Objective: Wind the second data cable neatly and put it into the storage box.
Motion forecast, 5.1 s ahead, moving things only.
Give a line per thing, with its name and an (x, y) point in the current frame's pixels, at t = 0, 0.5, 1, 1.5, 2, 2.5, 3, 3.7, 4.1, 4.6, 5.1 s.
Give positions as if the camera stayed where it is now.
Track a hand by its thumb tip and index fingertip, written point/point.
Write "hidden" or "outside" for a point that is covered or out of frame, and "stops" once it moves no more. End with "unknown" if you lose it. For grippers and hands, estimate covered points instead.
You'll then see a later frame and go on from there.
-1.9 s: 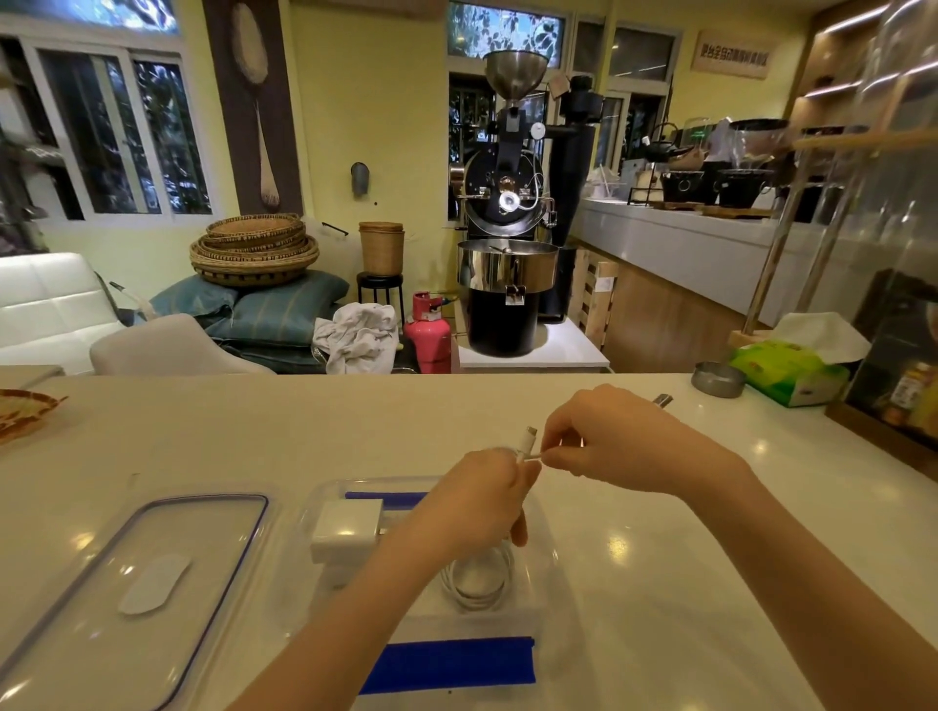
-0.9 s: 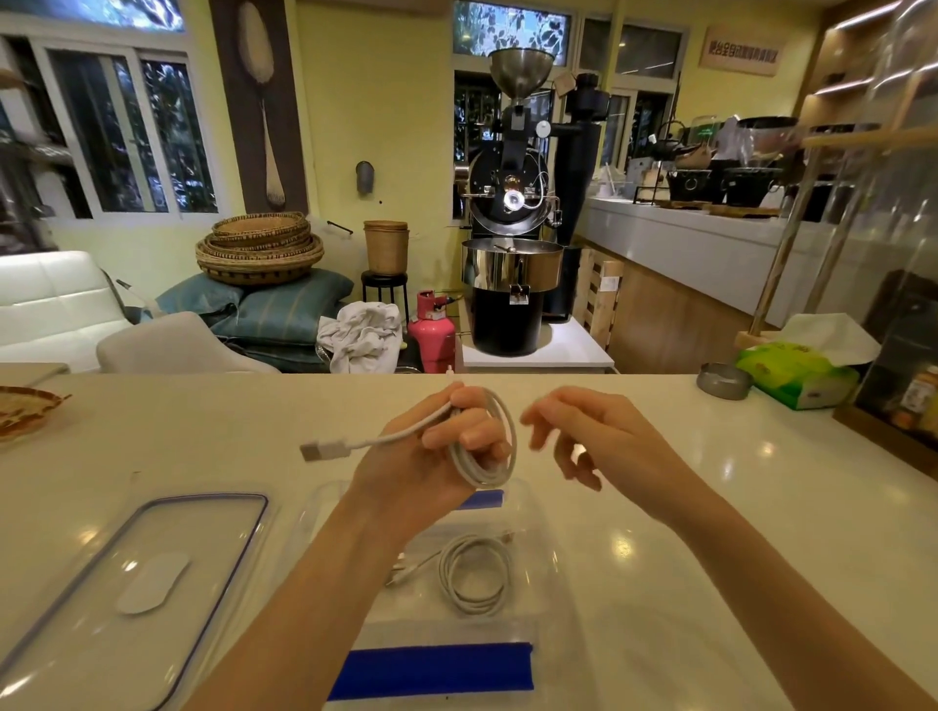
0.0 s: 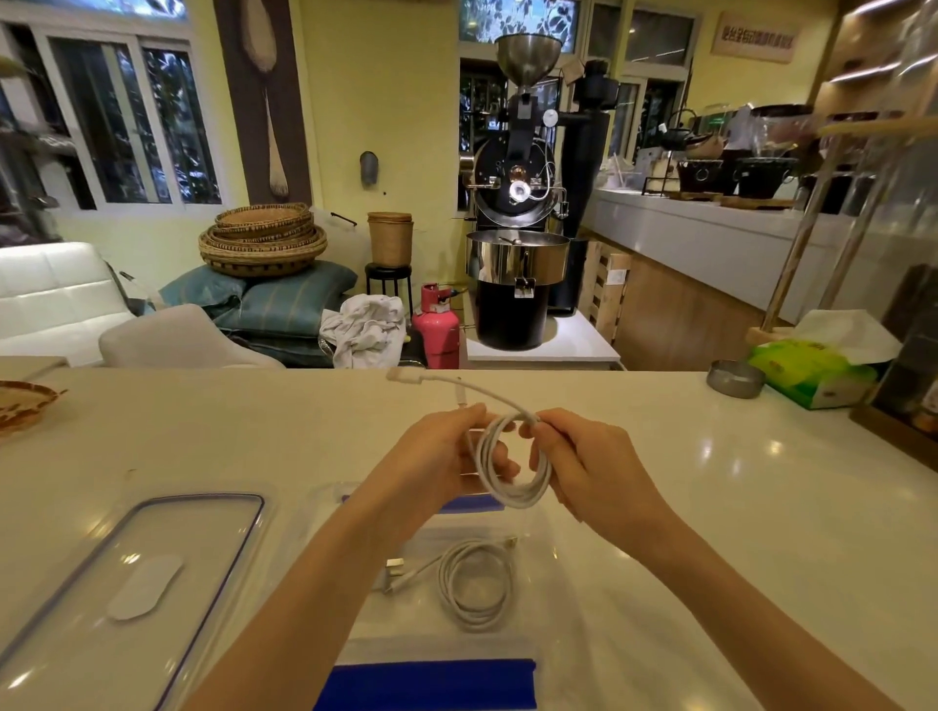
white USB data cable: (513, 459) (547, 438) (525, 441) (518, 431) (529, 434) (516, 418) (504, 405) (531, 432) (532, 442) (548, 449) (530, 440)
left hand: (487, 405)/(523, 432) (503, 416)/(527, 412) (514, 426)/(512, 432) (504, 419)/(477, 374) (520, 407)/(533, 431) (494, 402)/(518, 420) (480, 381)/(505, 402) (512, 405)/(538, 424) (511, 402)/(532, 425) (524, 424)/(539, 449) (505, 410)/(524, 438)
right hand: (534, 424)/(519, 438) (565, 418)/(551, 433) (545, 413)/(532, 429) (544, 407)/(529, 415) (556, 394)/(544, 354) (623, 362)/(606, 347) (558, 417)/(546, 393) (541, 409)/(515, 408) (512, 429)/(509, 371) (585, 360)/(570, 360) (615, 375)/(604, 375)

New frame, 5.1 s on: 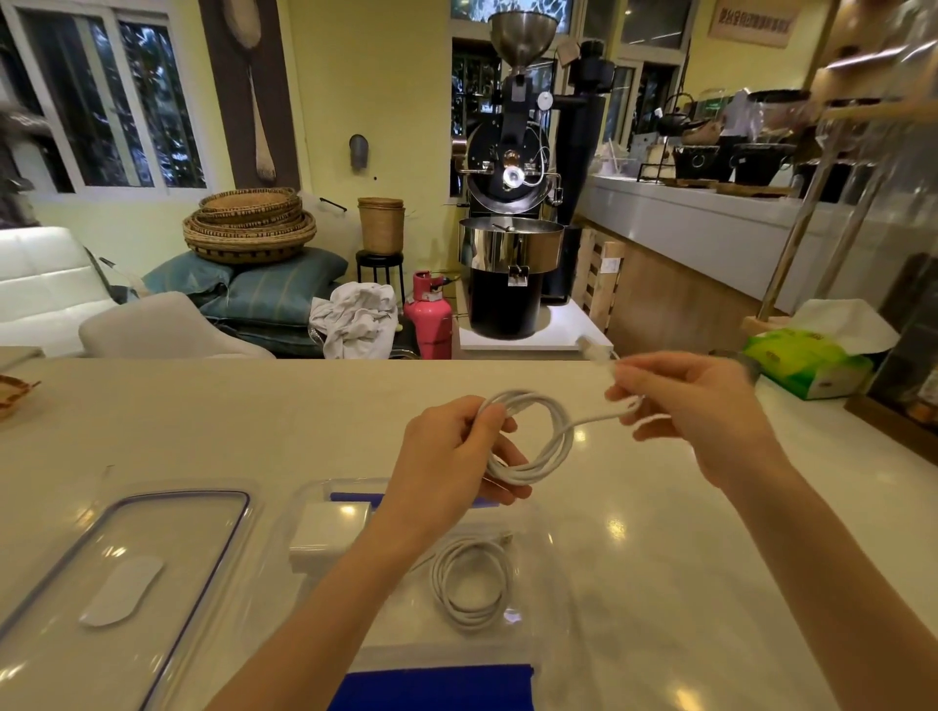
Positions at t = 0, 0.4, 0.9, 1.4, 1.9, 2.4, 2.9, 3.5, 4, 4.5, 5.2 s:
white USB data cable: (528, 435) (530, 445) (549, 465) (536, 454) (512, 434) (525, 426) (508, 418) (468, 505) (379, 585) (380, 588) (375, 607)
left hand: (502, 405)/(521, 434) (510, 414)/(527, 444) (530, 428)/(540, 462) (520, 420)/(534, 450) (494, 403)/(523, 418) (508, 413)/(536, 427) (488, 407)/(510, 411) (458, 465)/(478, 498) (370, 582)/(377, 552) (359, 588)/(354, 577) (186, 524)/(218, 508)
right hand: (617, 368)/(605, 367) (554, 447)/(542, 462) (564, 408)/(545, 408) (556, 407)/(537, 397) (544, 382)/(547, 370) (505, 425)/(496, 453) (462, 474)/(454, 487) (484, 462)/(482, 449) (392, 583)/(397, 574) (388, 605)/(401, 601) (283, 484)/(296, 498)

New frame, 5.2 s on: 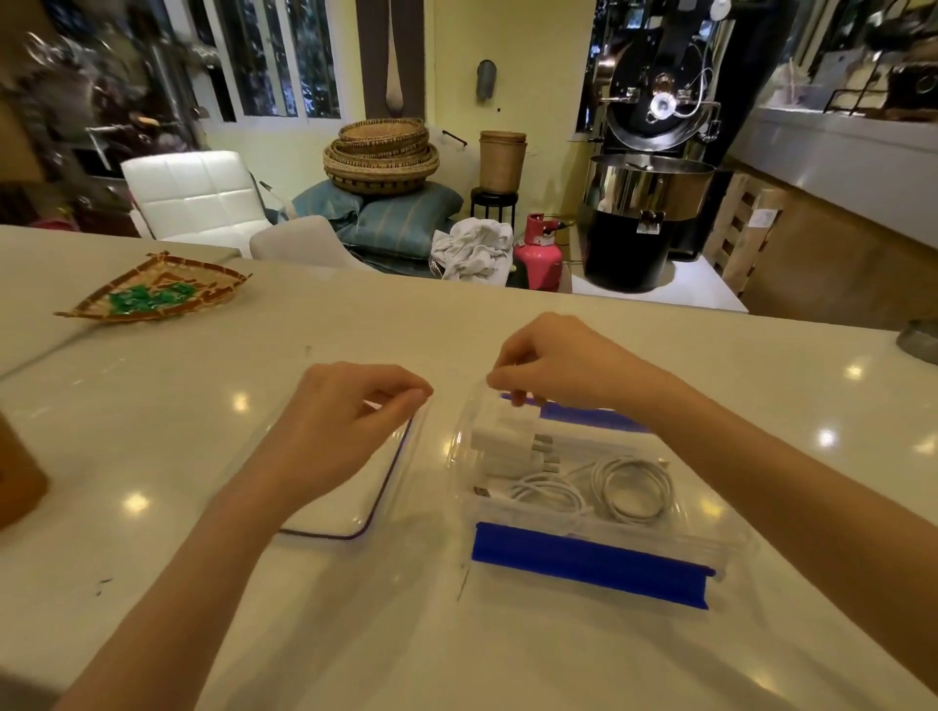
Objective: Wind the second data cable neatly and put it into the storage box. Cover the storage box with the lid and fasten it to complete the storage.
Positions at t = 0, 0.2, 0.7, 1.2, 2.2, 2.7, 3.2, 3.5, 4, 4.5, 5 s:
clear plastic lid with blue rim: (356, 491) (356, 491) (332, 448) (365, 373) (621, 440) (618, 458) (622, 470) (609, 464) (624, 472) (628, 472) (600, 447)
left hand: (424, 386)/(442, 380) (308, 408)/(312, 387) (232, 454)/(240, 457) (272, 359)/(281, 348) (555, 507)/(562, 461) (546, 528)/(558, 465) (567, 586)/(566, 477) (534, 562)/(559, 474) (566, 547)/(560, 465) (569, 512)/(564, 470) (543, 375)/(544, 352)
right hand: (484, 372)/(490, 388) (416, 354)/(410, 356) (425, 370)/(421, 370) (469, 299)/(471, 312) (711, 408)/(716, 375) (712, 425)/(710, 392) (678, 516)/(654, 453) (621, 581)/(616, 493) (646, 552)/(611, 488) (655, 521)/(616, 485) (633, 388)/(631, 360)

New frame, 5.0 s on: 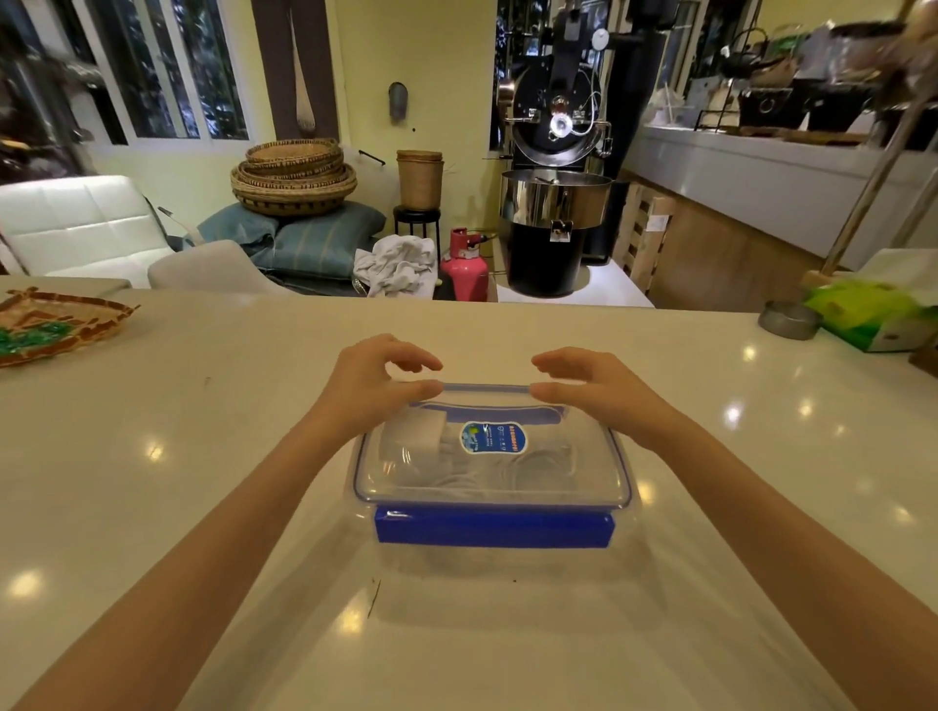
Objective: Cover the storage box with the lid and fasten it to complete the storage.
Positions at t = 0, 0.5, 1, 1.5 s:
left hand: (441, 381)/(442, 359) (438, 394)/(444, 399) (434, 385)/(446, 377) (434, 382)/(445, 367)
right hand: (526, 384)/(525, 358) (533, 388)/(525, 392) (538, 381)/(535, 364) (538, 376)/(531, 363)

